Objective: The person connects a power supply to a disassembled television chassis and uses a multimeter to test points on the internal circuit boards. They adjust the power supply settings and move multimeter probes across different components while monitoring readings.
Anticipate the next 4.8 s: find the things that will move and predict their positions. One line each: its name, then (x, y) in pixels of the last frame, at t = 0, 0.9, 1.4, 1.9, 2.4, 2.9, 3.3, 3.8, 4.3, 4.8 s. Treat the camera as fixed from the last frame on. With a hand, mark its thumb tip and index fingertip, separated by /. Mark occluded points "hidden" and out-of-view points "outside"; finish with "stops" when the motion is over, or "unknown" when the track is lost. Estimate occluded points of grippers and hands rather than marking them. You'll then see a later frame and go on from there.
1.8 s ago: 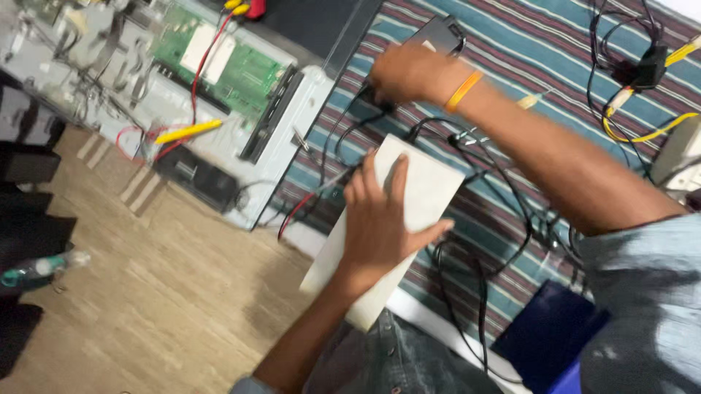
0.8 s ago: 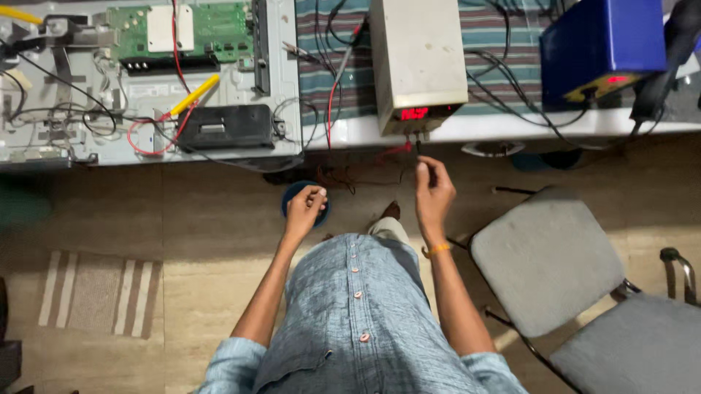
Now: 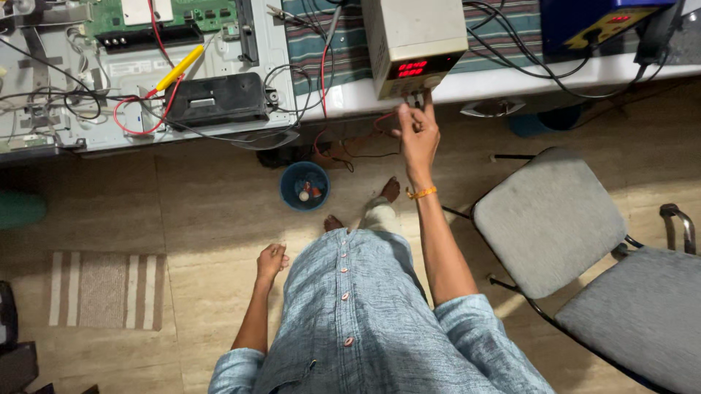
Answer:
right hand: (403, 109)/(397, 112) (430, 92)/(448, 86) (430, 83)/(448, 79) (434, 83)/(443, 83) (436, 82)/(442, 84) (443, 103)/(448, 90) (443, 102)/(453, 88) (443, 100)/(457, 83) (450, 100)/(458, 83) (453, 98)/(454, 87)

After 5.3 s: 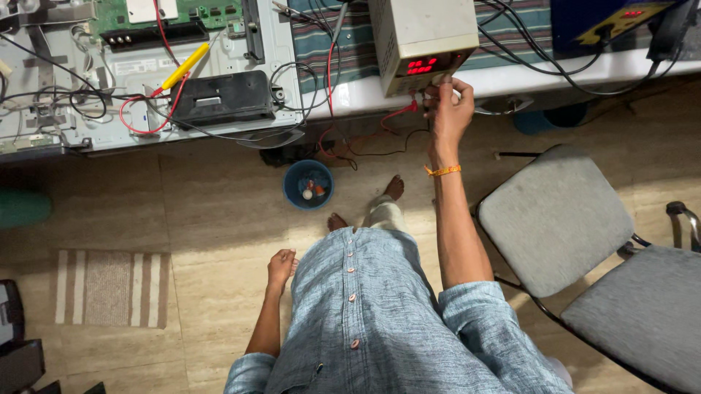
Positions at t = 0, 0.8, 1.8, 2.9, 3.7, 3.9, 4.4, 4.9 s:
right hand: (447, 78)/(447, 82) (433, 83)/(449, 76) (439, 80)/(454, 79) (439, 79)/(453, 77) (435, 105)/(461, 82) (426, 110)/(451, 87) (438, 117)/(448, 100) (329, 165)/(323, 160)

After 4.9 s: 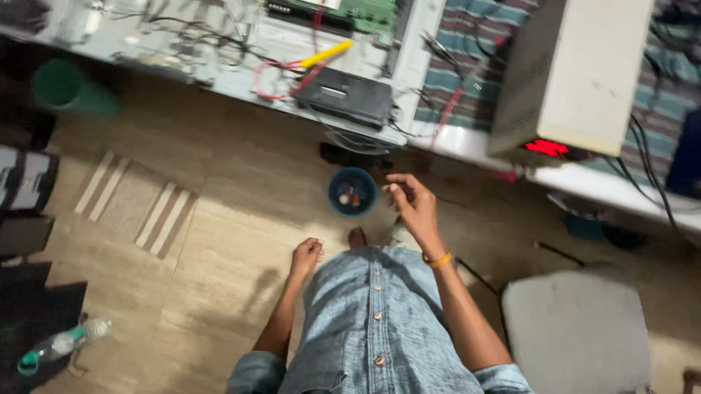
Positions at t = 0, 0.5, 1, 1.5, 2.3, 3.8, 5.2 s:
grey test probe with red tip and lead: (480, 70) (480, 70) (480, 70) (480, 70) (480, 70) (406, 158) (128, 126)
alligator clip on black lead: (436, 47) (436, 47) (429, 43) hidden hidden (419, 162) (288, 76)
yellow multimeter probe with red lead: (325, 54) (325, 54) (325, 54) (328, 19) (287, 30) (299, 52) (299, 52)
left hand: (324, 237)/(326, 238) (300, 203)/(302, 199) (309, 67)/(303, 56) (306, 30)/(311, 40) (276, 37)/(283, 26) (381, 151)/(387, 119) (76, 89)/(79, 74)
right hand: (394, 185)/(389, 177) (360, 81)/(359, 71) (426, 39)/(430, 33) (574, 84)/(570, 75) (560, 207)/(564, 209) (406, 161)/(407, 148) (293, 81)/(300, 71)

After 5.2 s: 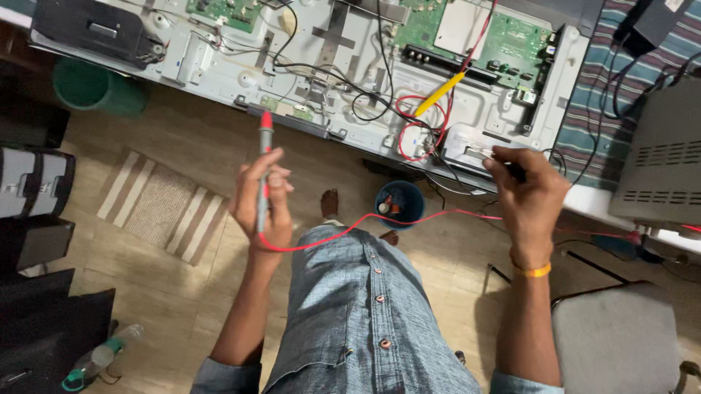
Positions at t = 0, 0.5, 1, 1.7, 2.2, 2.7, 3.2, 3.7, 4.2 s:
grey test probe with red tip and lead: (264, 175) (271, 177) (298, 172) (387, 209) (437, 194) (437, 194) (451, 209) (475, 213) (481, 206)
alligator clip on black lead: (483, 153) (372, 165) (386, 150) (377, 146) stops
left hand: (277, 172)/(275, 152) (265, 169)/(264, 153) (294, 160)/(297, 142) (367, 204)/(383, 160) (347, 268)/(368, 247) unknown
right hand: (489, 160)/(500, 152) (381, 175)/(382, 175) (387, 163)/(383, 165) (377, 215)/(382, 180) (421, 167)/(425, 161) (417, 165)/(419, 158) (441, 185)/(446, 179) (510, 213)/(520, 207) (524, 216)/(531, 211)

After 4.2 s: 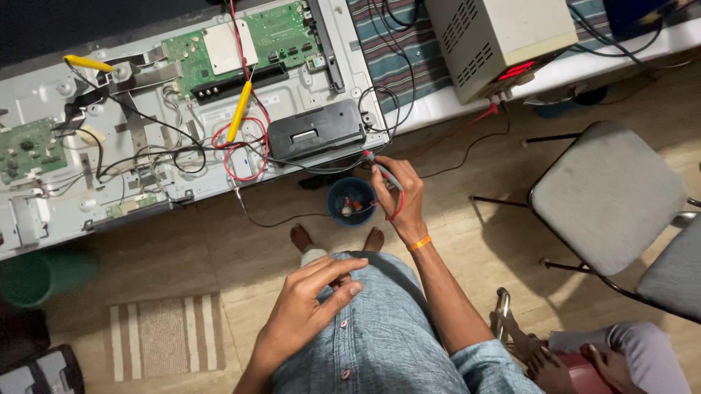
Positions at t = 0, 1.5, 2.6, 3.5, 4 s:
grey test probe with red tip and lead: (386, 173) (388, 182) (399, 175) (359, 154) (265, 119)
left hand: (360, 289)/(364, 261) outside/(446, 357) (514, 384)/(518, 372) (221, 292)/(227, 292) (149, 258)/(154, 255)
right hand: (375, 169)/(377, 160) (376, 176)/(378, 167) (389, 170)/(390, 161) (346, 143)/(354, 124) (244, 117)/(251, 109)

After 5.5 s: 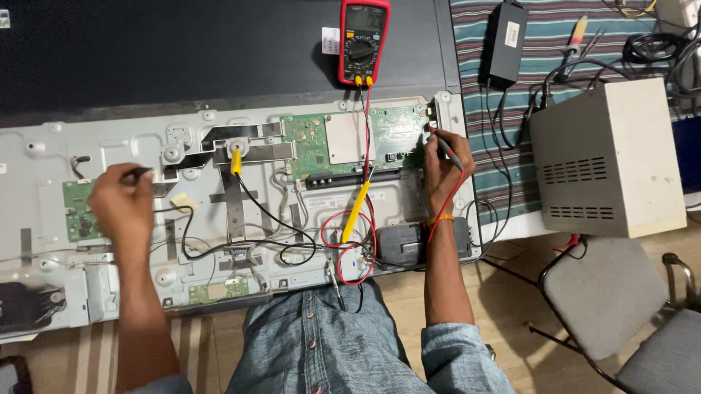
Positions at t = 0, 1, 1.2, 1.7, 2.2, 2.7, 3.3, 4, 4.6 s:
grey test probe with red tip and lead: (448, 150) (444, 150) (440, 149) (452, 142) (447, 141) (443, 143) (445, 149) (444, 116) (451, 155)
black cable with plug: (134, 176) (90, 216) (91, 220) (101, 217) (99, 217) (107, 211) (110, 219) stops
left hand: (148, 178)/(139, 170) (95, 228)/(82, 213) (93, 223)/(83, 211) (110, 217)/(96, 203) (111, 217)/(98, 202) (106, 217)/(105, 206) (117, 223)/(104, 212) outside outside
right hand: (434, 136)/(437, 131) (430, 138)/(433, 131) (427, 140)/(427, 134) (442, 146)/(437, 134) (438, 144)/(436, 134) (434, 143)/(431, 135) (433, 137)/(435, 131) (449, 136)/(441, 127) (437, 146)/(439, 140)

